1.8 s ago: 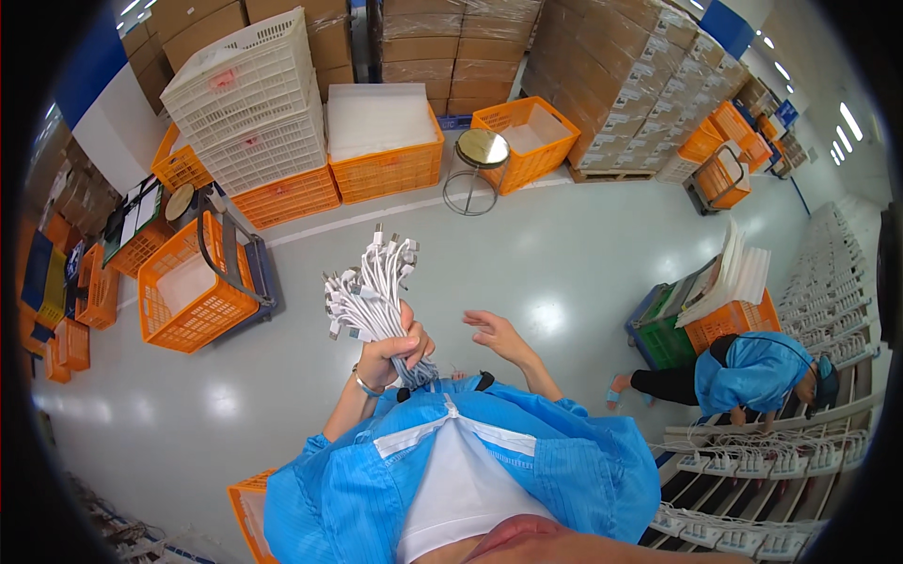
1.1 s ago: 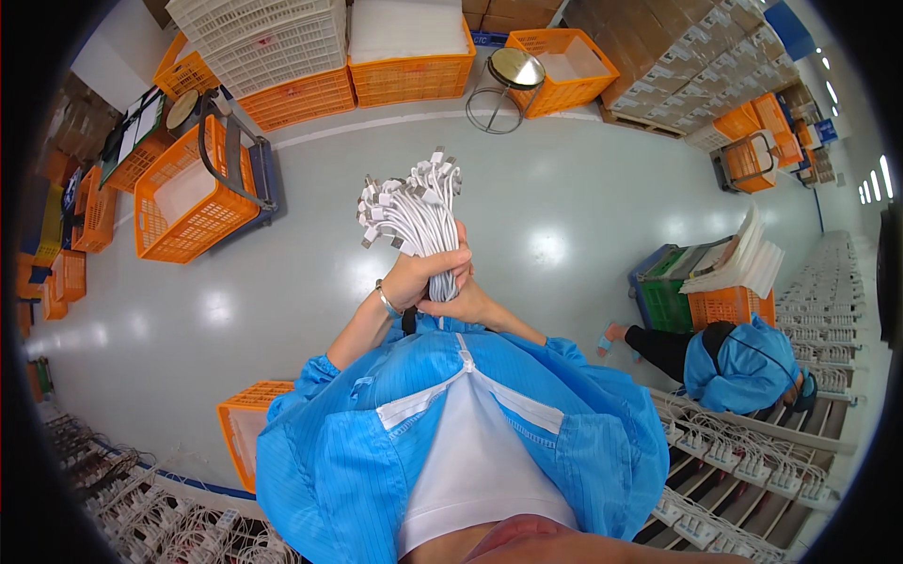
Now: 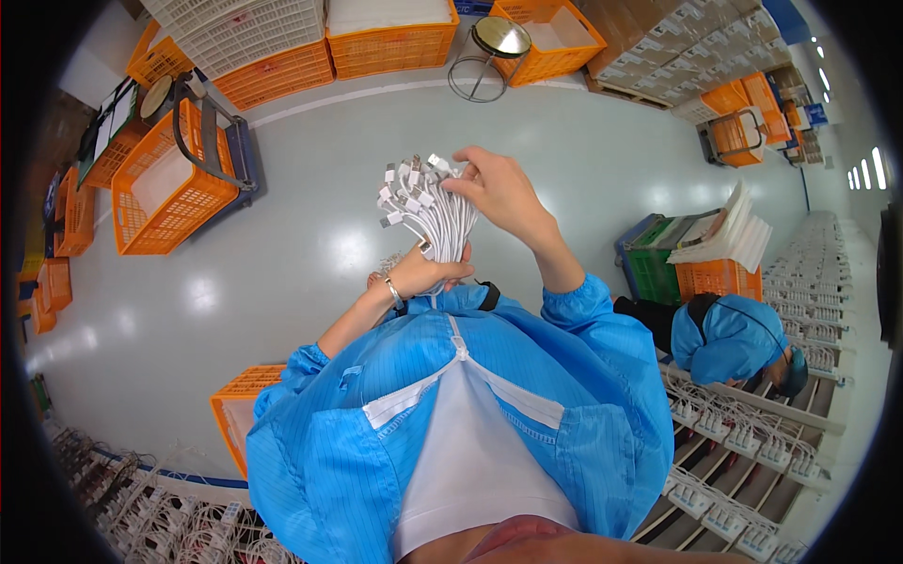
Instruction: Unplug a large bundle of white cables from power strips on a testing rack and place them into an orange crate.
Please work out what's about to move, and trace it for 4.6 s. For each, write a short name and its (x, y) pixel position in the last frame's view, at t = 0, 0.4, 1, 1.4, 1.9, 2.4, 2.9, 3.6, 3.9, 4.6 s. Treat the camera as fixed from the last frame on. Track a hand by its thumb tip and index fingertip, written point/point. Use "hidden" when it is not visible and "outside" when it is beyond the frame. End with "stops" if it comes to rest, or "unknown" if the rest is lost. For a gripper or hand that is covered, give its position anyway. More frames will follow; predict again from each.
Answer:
bundle of white cables: (444, 243) (438, 234) (453, 257) (466, 273) (464, 257) (465, 262) (467, 267) (439, 250) (402, 244) (302, 187)
left hand: (472, 269)/(462, 263) (466, 261)/(461, 257) (482, 279)/(473, 268) (485, 290)/(484, 261) (485, 286)/(475, 277) (482, 291)/(474, 283) (480, 299)/(480, 278) (462, 272)/(453, 270) (426, 266)/(417, 264) (317, 182)/(312, 191)
right hand: (456, 175)/(469, 155) (425, 255)/(429, 236) (426, 234)/(433, 193) (443, 247)/(440, 217) (448, 199)/(459, 194) (442, 197)/(444, 188) (460, 238)/(457, 217) (430, 201)/(436, 182) (400, 175)/(407, 156) (322, 252)/(316, 220)

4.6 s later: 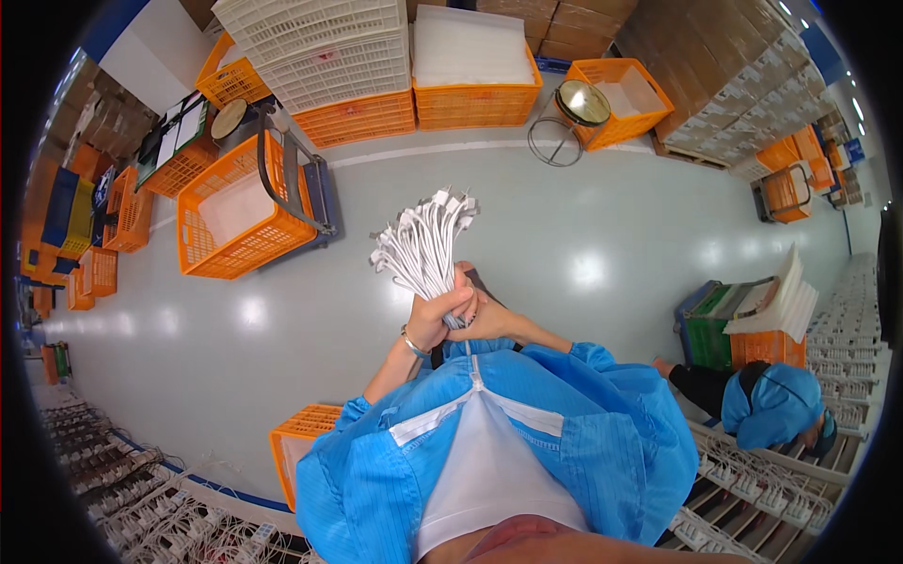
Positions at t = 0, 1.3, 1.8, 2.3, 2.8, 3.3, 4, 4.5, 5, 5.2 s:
bundle of white cables: (437, 279) (277, 235) (209, 276) (170, 295) (162, 328) (120, 327) (98, 284) (88, 271) (83, 258) (79, 254)
left hand: (467, 288)/(459, 293) (313, 274)/(300, 271) (267, 373)/(264, 373) (256, 392)/(254, 388) (239, 410)/(237, 406) (157, 392)/(157, 388) (132, 353)/(132, 351) (112, 326)/(113, 324) (100, 309)/(102, 308) (98, 304)/(99, 305)
right hand: (447, 340)/(440, 306) (201, 163)/(219, 173) (140, 148)/(157, 154) (106, 223)/(114, 227) (97, 298)/(101, 297) (81, 270)/(85, 275) (68, 242)/(70, 246) (65, 232)/(67, 235) (66, 221)/(68, 224) (62, 219)/(64, 220)

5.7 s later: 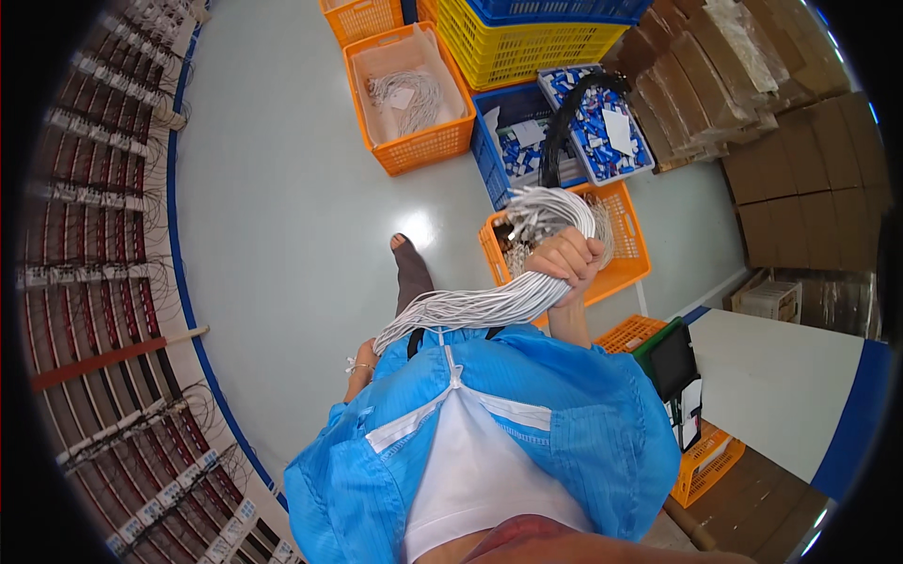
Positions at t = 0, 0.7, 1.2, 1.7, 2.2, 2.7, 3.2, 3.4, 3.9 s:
bundle of white cables: (487, 306) (447, 202) (476, 144) (414, 126) (386, 137) (402, 148) (426, 164) (424, 29) (389, 56)
left hand: (389, 346)/(383, 343) (344, 214)/(351, 211) (367, 189)/(370, 189) (360, 142)/(364, 142) (380, 114)/(383, 114) (401, 115)/(406, 113) (393, 150)/(416, 150) (396, 119)/(441, 129) (359, 103)/(375, 117)
right hand: (600, 242)/(593, 261) (578, 137)/(568, 155) (583, 54)/(580, 72) (511, 38)/(506, 63) (467, 101)/(454, 124) (464, 119)/(452, 141) (444, 64)/(436, 94) (396, 37)/(396, 66) (378, 23)/(377, 38)

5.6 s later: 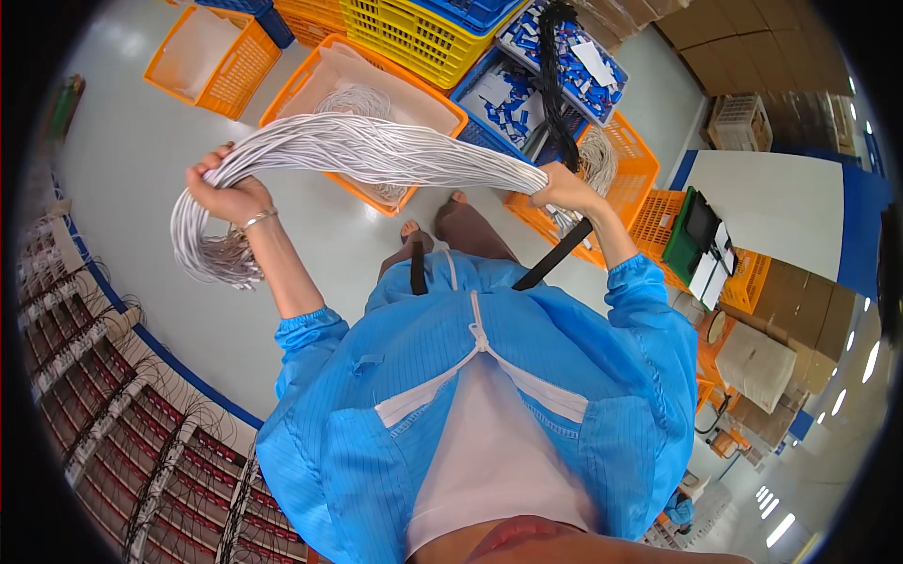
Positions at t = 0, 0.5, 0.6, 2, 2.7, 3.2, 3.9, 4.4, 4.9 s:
bundle of white cables: (360, 147) (392, 129) (387, 123) (360, 97) (349, 119) (349, 119) (349, 119) hidden hidden
left hand: (189, 176)/(204, 174) (315, 140)/(316, 143) (313, 133)/(314, 137) (357, 94)/(351, 99) (362, 171)/(364, 170) (342, 287)/(343, 285) (509, 334)/(513, 329) (514, 396)/(510, 395) (529, 387)/(526, 383)
right hand: (533, 202)/(530, 195) (523, 166)/(522, 154) (521, 164)/(521, 153) (386, 161)/(386, 166) (384, 182)/(388, 182) (428, 167)/(435, 168) (360, 189)/(365, 185) (415, 396)/(411, 391) (385, 440)/(381, 437)

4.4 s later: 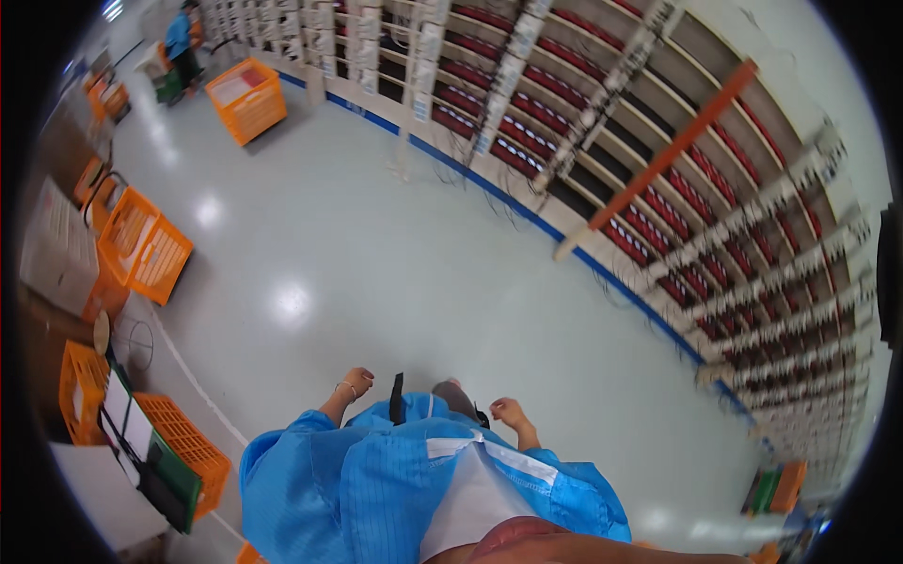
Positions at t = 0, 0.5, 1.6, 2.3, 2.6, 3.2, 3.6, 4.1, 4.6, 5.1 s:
left hand: (369, 382)/(372, 378) (346, 381)/(348, 383) (205, 271)/(207, 270) (187, 251)/(190, 254) (175, 229)/(177, 232) (159, 163)/(160, 165) (155, 166)/(155, 169) (148, 136)/(148, 138) (159, 114)/(160, 115) (179, 96)/(181, 97)
right hand: (491, 406)/(493, 408) (519, 322)/(522, 324) (333, 205)/(341, 208) (210, 155)/(214, 156) (232, 142)/(238, 142) (223, 126)/(225, 127) (207, 101)/(210, 102) (197, 104)/(198, 107) stops

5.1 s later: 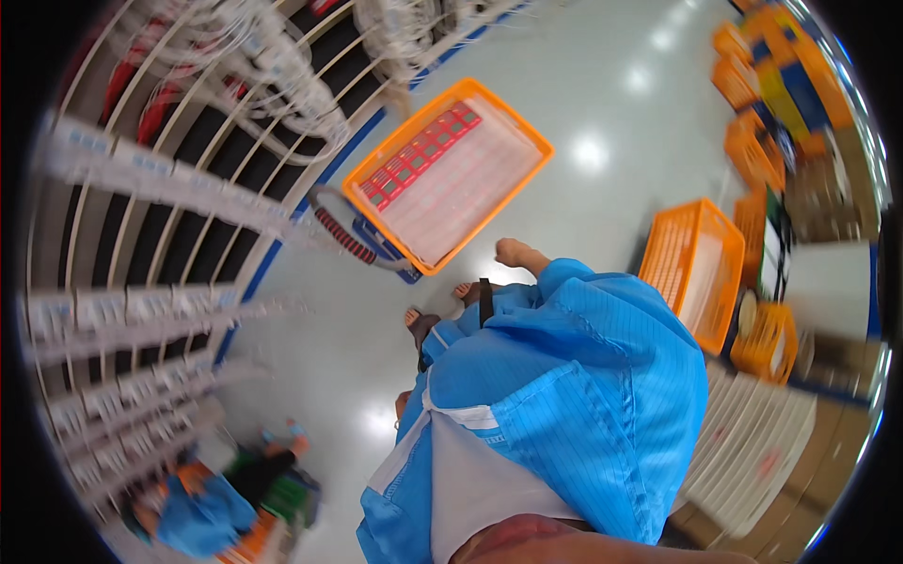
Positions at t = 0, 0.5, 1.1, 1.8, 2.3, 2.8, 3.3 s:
cart with orange crate of red items: (444, 178) (449, 174) (444, 184) (410, 139) (410, 139) (410, 139) hidden
left hand: (416, 390)/(413, 388) (360, 231)/(360, 230) (347, 243)/(348, 255) (520, 314)/(520, 310) (546, 249)/(543, 248) (618, 208)/(617, 208) (636, 143)/(632, 143)
right hand: (497, 259)/(501, 255) (513, 359)/(518, 361) (517, 391)/(516, 395) (529, 417)/(526, 418) (577, 377)/(572, 380) (624, 310)/(621, 315) (696, 214)/(693, 218)

